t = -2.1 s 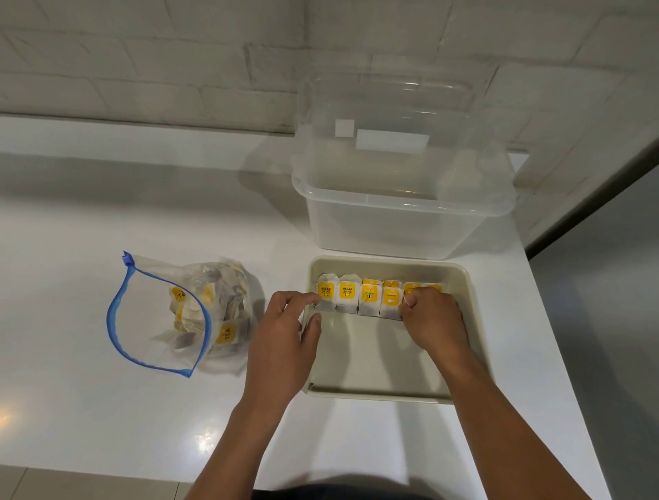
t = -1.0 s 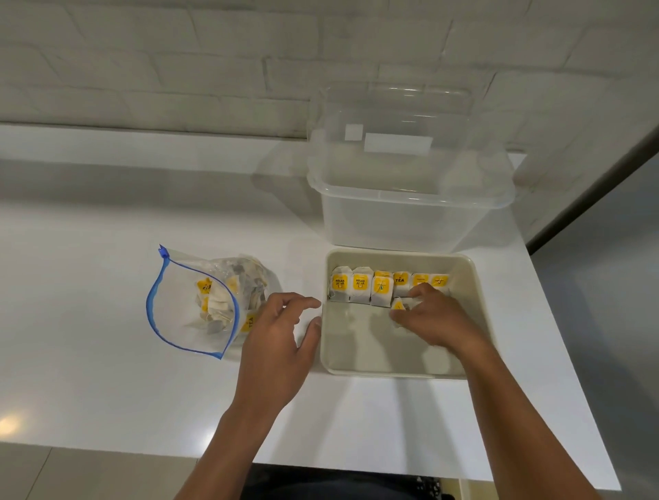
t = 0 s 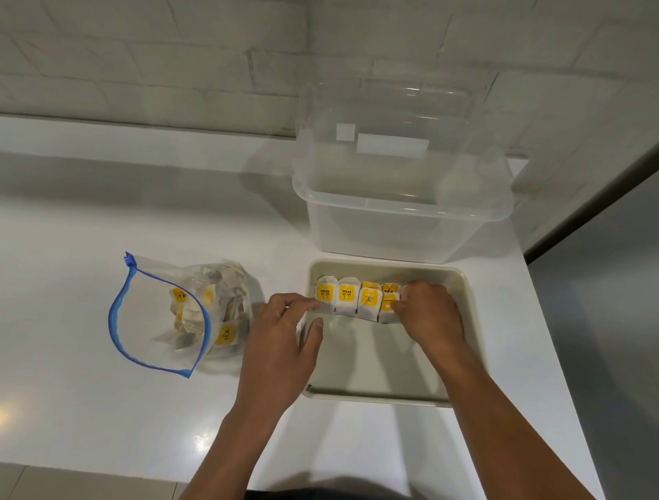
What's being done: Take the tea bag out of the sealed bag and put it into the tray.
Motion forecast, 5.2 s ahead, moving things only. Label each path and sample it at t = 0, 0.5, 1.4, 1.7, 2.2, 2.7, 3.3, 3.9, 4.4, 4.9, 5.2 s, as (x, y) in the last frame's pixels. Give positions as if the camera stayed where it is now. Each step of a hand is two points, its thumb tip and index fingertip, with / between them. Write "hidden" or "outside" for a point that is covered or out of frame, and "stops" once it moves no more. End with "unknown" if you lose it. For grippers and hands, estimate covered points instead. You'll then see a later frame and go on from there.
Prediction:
clear zip bag with blue seal: (189, 315) (189, 315) (189, 315) (189, 315) (189, 315) (189, 315) (189, 315) (186, 310) (191, 313) (184, 309) (166, 317)
tea bag with yellow tag: hidden hidden hidden hidden hidden hidden hidden hidden hidden (200, 299) (172, 311)
left hand: (316, 322)/(320, 304) (320, 320)/(325, 303) (321, 318)/(326, 301) (321, 318)/(327, 302) (321, 317)/(327, 301) (319, 319)/(325, 303) (293, 329)/(298, 311) (151, 326)/(152, 302) (128, 341)/(144, 304) (133, 331)/(143, 290) (141, 327)/(147, 297)
right hand: (396, 299)/(405, 302) (390, 315)/(400, 307) (396, 309)/(400, 297) (395, 309)/(390, 293) (384, 304)/(383, 309) (384, 303)/(382, 302) (374, 310)/(367, 322) (179, 328)/(166, 323) (206, 310)/(203, 298) (202, 298)/(204, 295) (157, 321)/(160, 300)

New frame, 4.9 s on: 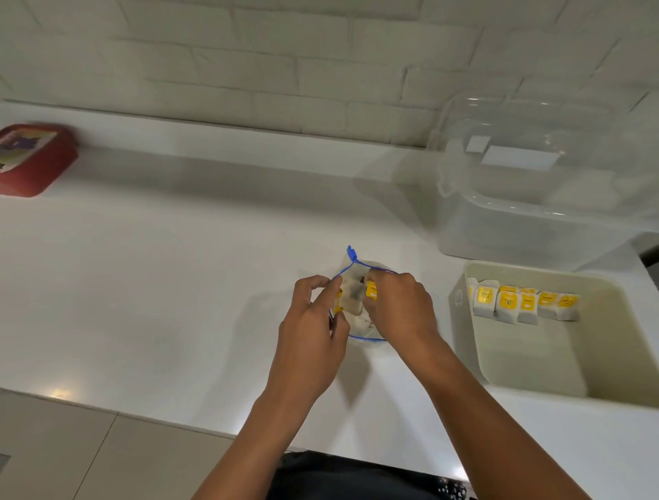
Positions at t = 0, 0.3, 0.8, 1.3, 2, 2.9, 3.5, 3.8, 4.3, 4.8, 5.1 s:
clear zip bag with blue seal: (357, 299) (362, 303) (355, 296) (353, 309) (362, 315) stops
tea bag with yellow tag: (371, 291) (371, 298) (361, 313) (338, 316) (348, 309) (536, 305) (531, 316) (532, 319) (534, 325) (535, 328) (557, 329)
tea bag with yellow tag: hidden hidden hidden hidden (364, 295) (545, 307) (564, 319) (547, 327) (540, 314) (546, 311) (548, 310)
left hand: (335, 314)/(342, 278) (349, 310)/(348, 284) (356, 310)/(355, 306) (330, 315)/(331, 316) (342, 309)/(342, 310) (539, 296)/(536, 297) (532, 310)/(532, 312) (533, 319)/(535, 318) (537, 324)/(540, 323) (536, 328)/(540, 327) (563, 327)/(561, 326)
right hand: (375, 290)/(372, 287) (358, 306)/(359, 288) (353, 320)/(350, 264) (360, 299)/(357, 298) (374, 292)/(368, 295) (573, 298)/(573, 308) (585, 313)/(581, 322) (569, 325)/(560, 328) (569, 313)/(560, 309) (580, 304)/(575, 309) (639, 301)/(626, 302)

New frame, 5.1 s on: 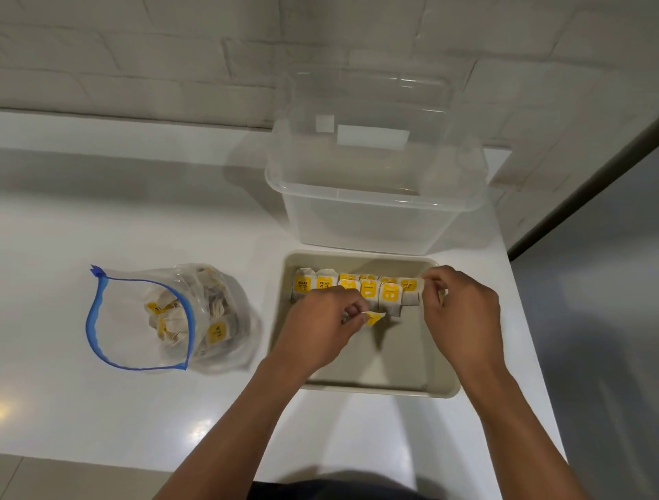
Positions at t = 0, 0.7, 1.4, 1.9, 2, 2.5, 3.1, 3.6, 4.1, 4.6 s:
tea bag with yellow tag: (372, 318) (409, 302) stops
left hand: (367, 315)/(365, 315) (406, 294)/(404, 294) (411, 286)/(389, 284) (398, 306)/(410, 289) (393, 307)/(411, 290) (342, 308)/(336, 309) (109, 330)/(106, 317) (99, 352)/(124, 328) (116, 346)/(132, 310) (136, 342)/(142, 300)
right hand: (437, 284)/(427, 285) (445, 298)/(442, 294) (444, 297)/(442, 295) (443, 297)/(439, 292) (443, 297)/(440, 292) (358, 300)/(352, 295) (115, 316)/(92, 313) (173, 325)/(177, 316) (156, 327)/(170, 319) (161, 321)/(146, 310)

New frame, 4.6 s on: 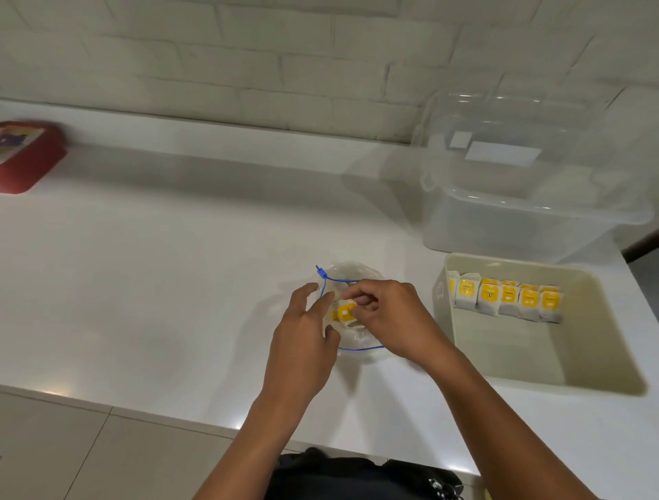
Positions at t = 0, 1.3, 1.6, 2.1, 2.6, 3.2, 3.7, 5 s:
clear zip bag with blue seal: (350, 306) (362, 307) (371, 307) stops
tea bag with yellow tag: (347, 313) (345, 310) (351, 306) (403, 288) (355, 282) (381, 285) (462, 309) (475, 292)
plain white tea bag: hidden hidden (370, 298) (434, 287) (386, 281) (421, 278) (482, 319) (454, 300)
left hand: (329, 326)/(331, 288) (343, 313)/(341, 314) (346, 308)/(345, 308) (398, 278)/(389, 288) (348, 277)/(345, 265) (373, 279)/(375, 281) (455, 305)/(458, 306) (465, 292)/(472, 290)
right hand: (356, 308)/(342, 297) (359, 321)/(360, 313) (371, 294)/(373, 310) (440, 267)/(434, 282) (385, 271)/(386, 280) (422, 263)/(416, 264) (480, 311)/(476, 312) (464, 294)/(468, 300)

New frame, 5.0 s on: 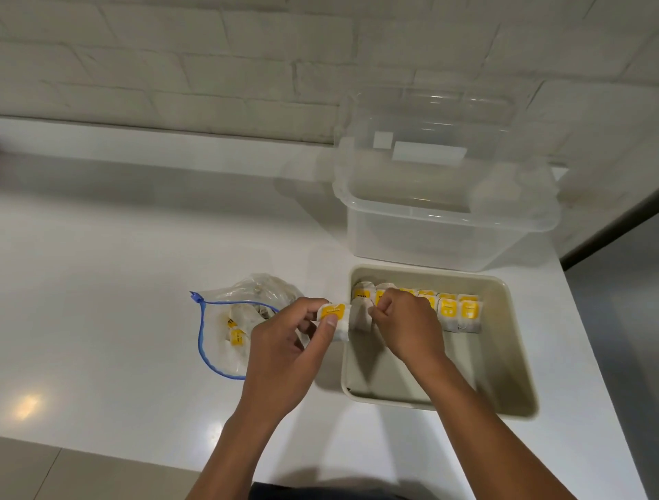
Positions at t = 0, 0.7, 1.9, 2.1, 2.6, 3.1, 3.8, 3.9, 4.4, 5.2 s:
tea bag with yellow tag: (334, 319) (343, 324) (385, 332) (386, 324) (385, 316) stops
left hand: (333, 316)/(335, 316) (342, 321)/(346, 320) (350, 329)/(352, 316) (351, 331)/(353, 319) (347, 338)/(355, 321) (350, 332)/(355, 322) (353, 334)/(357, 324) (352, 335)/(356, 324) (353, 334)/(356, 323) (286, 320)/(290, 317)
right hand: (374, 307)/(379, 313) (370, 330)/(357, 318) (393, 329)/(393, 329) (394, 319)/(390, 322) (391, 313)/(395, 318) (395, 333)/(387, 324) (382, 334)/(369, 325) (378, 333)/(365, 326) (376, 330)/(363, 316) (303, 325)/(286, 322)

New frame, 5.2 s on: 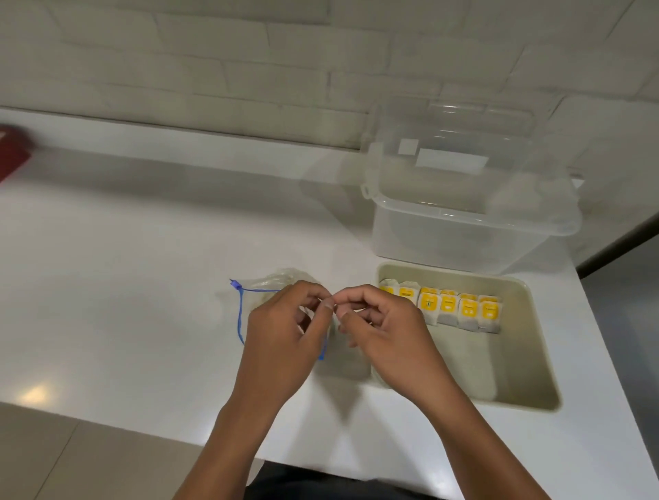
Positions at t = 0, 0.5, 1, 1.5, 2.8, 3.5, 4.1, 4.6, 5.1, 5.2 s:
clear zip bag with blue seal: (273, 305) (280, 315) (281, 312) (276, 314) (281, 323) (271, 324) stops
plain white tea bag: hidden hidden (271, 309) (268, 312) (228, 358) (230, 325) (323, 314) (364, 312) (352, 302) (354, 300)
tea bag with yellow tag: hidden hidden hidden hidden (258, 326) (294, 296) (429, 305) (434, 328) (429, 318) (429, 318)
left hand: (327, 304)/(332, 301) (256, 341)/(254, 314) (254, 334)/(250, 300) (256, 326)/(249, 294) (243, 357)/(239, 362) (241, 324)/(239, 329) (334, 303)/(339, 312) (354, 293)/(359, 295) (341, 288)/(351, 288) (342, 284)/(355, 287)
right hand: (343, 309)/(330, 305) (278, 321)/(259, 312) (277, 308)/(275, 312) (273, 303)/(258, 309) (267, 323)/(269, 330) (308, 285)/(300, 291) (439, 297)/(436, 305) (441, 319)/(438, 328) (438, 311)/(435, 315) (442, 307)/(436, 312)

